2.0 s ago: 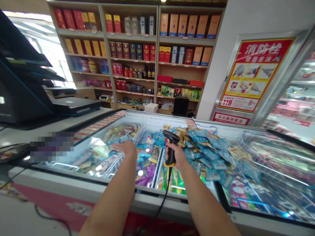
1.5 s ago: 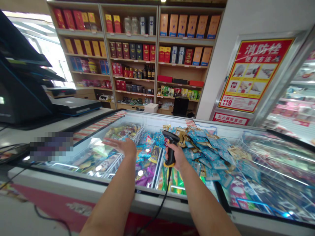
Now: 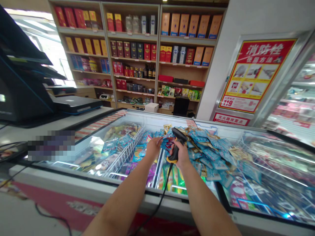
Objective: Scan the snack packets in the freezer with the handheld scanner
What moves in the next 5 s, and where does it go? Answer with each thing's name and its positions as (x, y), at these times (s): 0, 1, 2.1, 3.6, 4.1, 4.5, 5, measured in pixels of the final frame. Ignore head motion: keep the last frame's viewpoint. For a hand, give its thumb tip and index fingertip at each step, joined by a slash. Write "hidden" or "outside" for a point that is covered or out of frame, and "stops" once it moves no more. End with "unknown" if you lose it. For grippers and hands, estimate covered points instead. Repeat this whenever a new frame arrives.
black and yellow handheld barcode scanner: (176, 144) (172, 145) (172, 145) (169, 148) (169, 148) (171, 146) (175, 144)
blue snack packet: (166, 144) (148, 131) (111, 145) hidden hidden hidden hidden
blue snack packet: hidden hidden (160, 138) (152, 137) (152, 137) (124, 137) (119, 140)
left hand: (162, 140)/(163, 139) (147, 136)/(146, 133) (154, 137)/(155, 130) (151, 138)/(149, 142) (151, 138)/(149, 141) (131, 138)/(127, 134) (149, 137)/(149, 132)
right hand: (174, 140)/(175, 145) (169, 143)/(169, 147) (168, 143)/(168, 144) (164, 146)/(166, 152) (165, 146)/(165, 150) (167, 144)/(167, 146) (172, 141)/(172, 145)

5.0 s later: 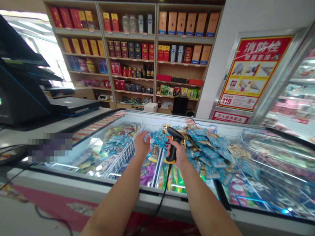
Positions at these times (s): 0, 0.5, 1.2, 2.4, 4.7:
blue snack packet: (162, 141) (164, 142) (150, 133) (149, 136) hidden
left hand: (148, 137)/(148, 132) (159, 143)/(166, 139) (149, 137)/(148, 137) (149, 139)/(146, 137) unknown

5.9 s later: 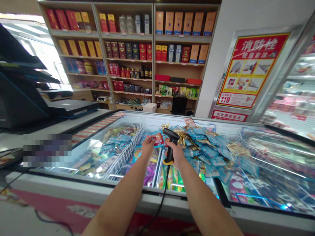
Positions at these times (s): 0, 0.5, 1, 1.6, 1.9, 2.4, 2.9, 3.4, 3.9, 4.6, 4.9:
black and yellow handheld barcode scanner: (171, 144) (170, 143) (169, 144) (167, 147) (167, 147) (166, 147) (174, 144) (182, 144) (182, 145) (183, 148) (182, 149)
blue snack packet: (158, 140) (160, 139) (148, 134) (152, 135) (152, 135) (152, 136) (128, 137) hidden hidden hidden hidden
blue snack packet: hidden hidden hidden hidden hidden hidden (167, 144) (167, 144) (167, 144) (155, 136) (152, 135)
left hand: (157, 139)/(155, 137) (162, 138)/(163, 137) (148, 134)/(147, 134) (149, 139)/(148, 138) (149, 140)/(148, 138) (149, 139)/(147, 138) (137, 137)/(131, 135) (164, 144)/(160, 136) (165, 144)/(164, 138) (151, 138)/(148, 136) (149, 138)/(144, 137)
right hand: (167, 141)/(168, 142) (165, 141)/(165, 141) (165, 142)/(166, 141) (162, 145)/(164, 149) (163, 145)/(165, 150) (163, 145)/(164, 148) (170, 141)/(172, 145) (177, 140)/(179, 144) unknown

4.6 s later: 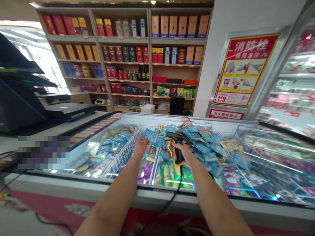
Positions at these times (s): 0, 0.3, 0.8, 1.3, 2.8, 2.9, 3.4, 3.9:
blue snack packet: (150, 136) (147, 135) (146, 134) (147, 134) (123, 137) hidden hidden hidden
left hand: (148, 138)/(145, 136) (146, 138)/(141, 137) (144, 138)/(139, 137) (144, 138)/(140, 137) (139, 135)/(133, 133) (148, 136)/(145, 134) (167, 148)/(165, 149) (168, 149)/(166, 150)

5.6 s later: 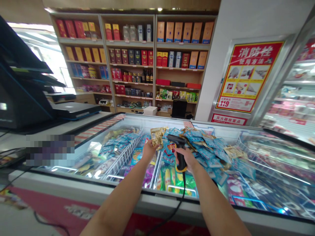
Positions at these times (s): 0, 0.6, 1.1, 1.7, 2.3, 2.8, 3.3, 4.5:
gold snack packet: hidden (157, 136) (145, 135) (121, 144) stops
blue snack packet: hidden hidden hidden hidden (161, 143) (161, 144) (151, 138) (154, 140)

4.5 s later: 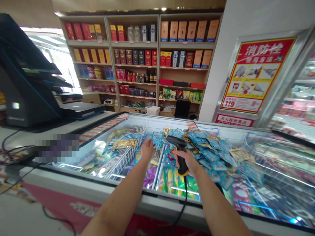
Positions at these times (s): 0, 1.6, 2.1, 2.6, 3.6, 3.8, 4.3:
black and yellow handheld barcode scanner: (180, 152) (180, 151) (180, 152) (188, 148) (190, 147) (190, 147) (185, 151)
blue snack packet: (157, 140) (134, 138) (128, 140) stops
left hand: (152, 142)/(152, 139) (138, 139)/(130, 132) unknown
right hand: (176, 151)/(177, 156) (176, 150)/(177, 155) (176, 150)/(177, 154) (184, 146)/(184, 150) (187, 144)/(187, 151) (186, 145)/(186, 152) (180, 148)/(180, 153)

